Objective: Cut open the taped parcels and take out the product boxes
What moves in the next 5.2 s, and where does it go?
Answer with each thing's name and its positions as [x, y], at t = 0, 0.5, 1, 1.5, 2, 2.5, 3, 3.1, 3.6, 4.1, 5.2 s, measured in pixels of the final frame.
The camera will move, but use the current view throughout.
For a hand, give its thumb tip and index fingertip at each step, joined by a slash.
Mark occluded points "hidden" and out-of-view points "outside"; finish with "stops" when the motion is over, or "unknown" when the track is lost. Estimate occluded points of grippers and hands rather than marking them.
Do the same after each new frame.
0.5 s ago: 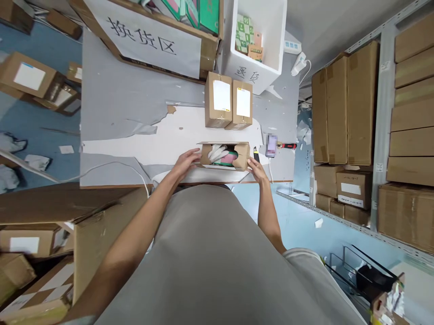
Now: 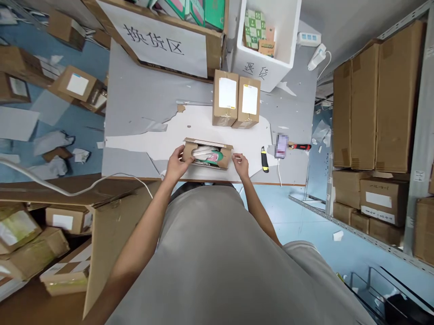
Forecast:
brown cardboard parcel with open flaps: [207, 154] [206, 159] [206, 159] [207, 158] [206, 159] [207, 155] [202, 170] stops
green and pink product box: [210, 157] [208, 160] [208, 160] [209, 157] [208, 157] [218, 151] [201, 122] [201, 120] [183, 129] [173, 117] [154, 95]
left hand: [194, 157]/[186, 145] [200, 166]/[200, 157] [182, 159]/[184, 147] [221, 167]/[225, 161] [232, 159]/[232, 154] [210, 158]/[223, 147] [194, 110]/[188, 82] [195, 107]/[185, 80] [141, 63]/[171, 82] [160, 78]/[160, 87] [156, 114]/[151, 98]
right hand: [232, 154]/[232, 155] [217, 161]/[213, 155] [228, 165]/[224, 160] [227, 167]/[225, 151] [226, 167]/[224, 152] [224, 163]/[231, 146] [214, 155]/[222, 137] [215, 154]/[220, 137] [219, 157]/[213, 150] [219, 155]/[232, 137] [187, 131]/[194, 126]

